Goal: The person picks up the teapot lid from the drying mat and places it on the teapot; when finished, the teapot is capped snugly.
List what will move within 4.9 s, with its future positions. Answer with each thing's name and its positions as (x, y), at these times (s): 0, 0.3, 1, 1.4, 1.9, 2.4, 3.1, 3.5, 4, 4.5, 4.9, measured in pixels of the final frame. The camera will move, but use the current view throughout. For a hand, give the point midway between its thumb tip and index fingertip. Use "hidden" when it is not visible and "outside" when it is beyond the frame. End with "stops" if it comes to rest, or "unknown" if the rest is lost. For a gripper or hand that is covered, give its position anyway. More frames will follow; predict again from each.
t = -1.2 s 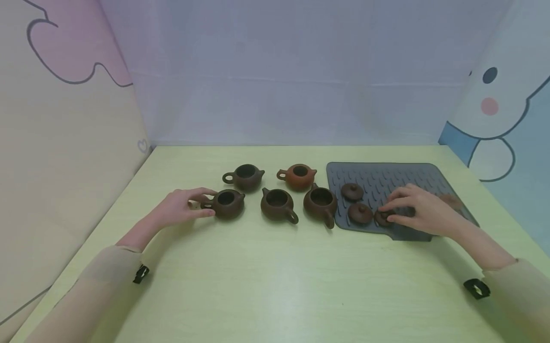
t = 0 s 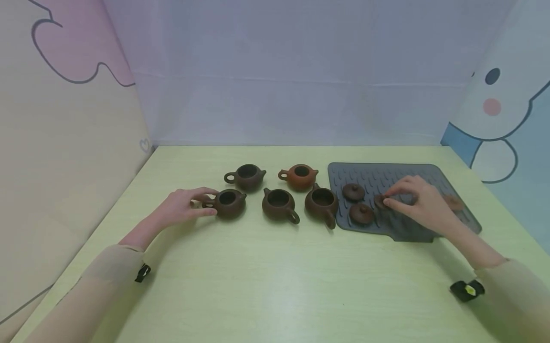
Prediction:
dark brown teapot lid: (384, 202) (376, 195) (338, 186) (305, 187) (267, 186) (239, 188) (226, 194) stops
right hand: (383, 201) (377, 194) (339, 185) (305, 187) (266, 186) (238, 187) (224, 191) (223, 194) (223, 195) (224, 194) (233, 194)

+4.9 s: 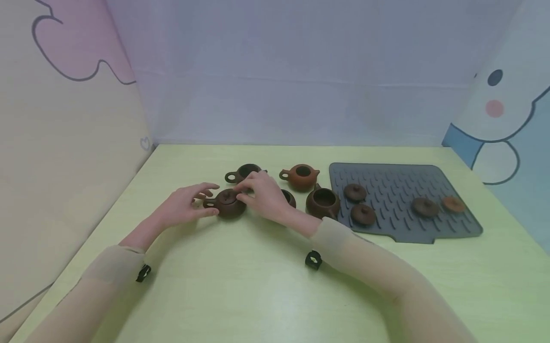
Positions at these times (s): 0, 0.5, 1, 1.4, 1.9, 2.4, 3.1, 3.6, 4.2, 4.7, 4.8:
dark brown teapot lid: (363, 214) (363, 214) (363, 214) (363, 214) (363, 214) (363, 214) (363, 214) (364, 210) (355, 198) (326, 195) (320, 194)
left hand: (217, 199) (229, 194) (249, 191) (266, 192) (274, 194) (272, 199) stops
right hand: (234, 194) (256, 195) (285, 189) (311, 186) (342, 190) (360, 204) (365, 211) (367, 207) (357, 198) (330, 192) (323, 192)

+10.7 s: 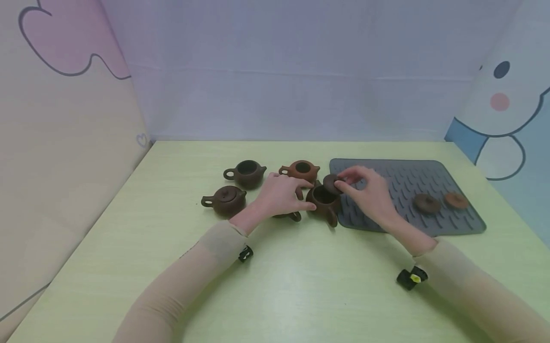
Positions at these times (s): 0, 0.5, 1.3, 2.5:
dark brown teapot lid: (333, 184) (324, 190) stops
left hand: (313, 197) (313, 197) (313, 197) (292, 179)
right hand: (336, 180) (326, 186) (324, 191) (324, 191)

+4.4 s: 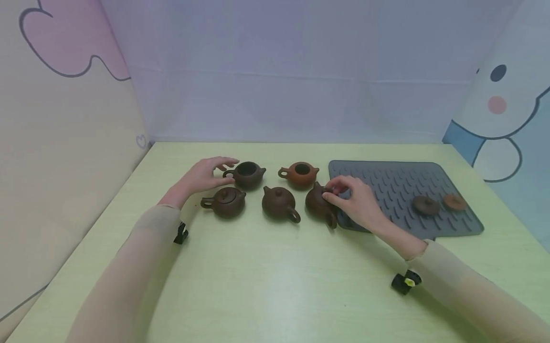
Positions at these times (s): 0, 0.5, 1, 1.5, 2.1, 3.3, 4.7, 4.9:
dark gray-brown teapot lid: (425, 206) (425, 206) (425, 206) (425, 206) (425, 206) (425, 205) (364, 179) (351, 174)
right hand: (323, 193) (324, 193) (342, 190) (365, 187) (404, 191) (427, 202) (365, 174) (353, 170)

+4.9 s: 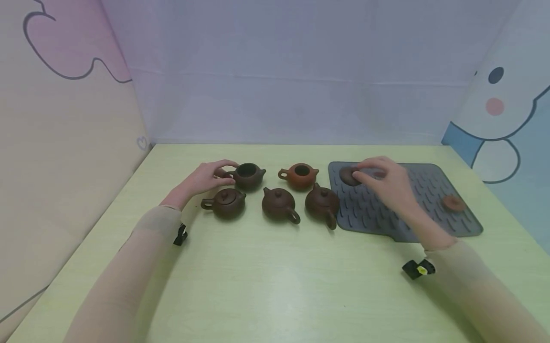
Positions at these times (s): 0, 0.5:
dark gray-brown teapot lid: (351, 175) (313, 167)
right hand: (353, 171) (314, 161)

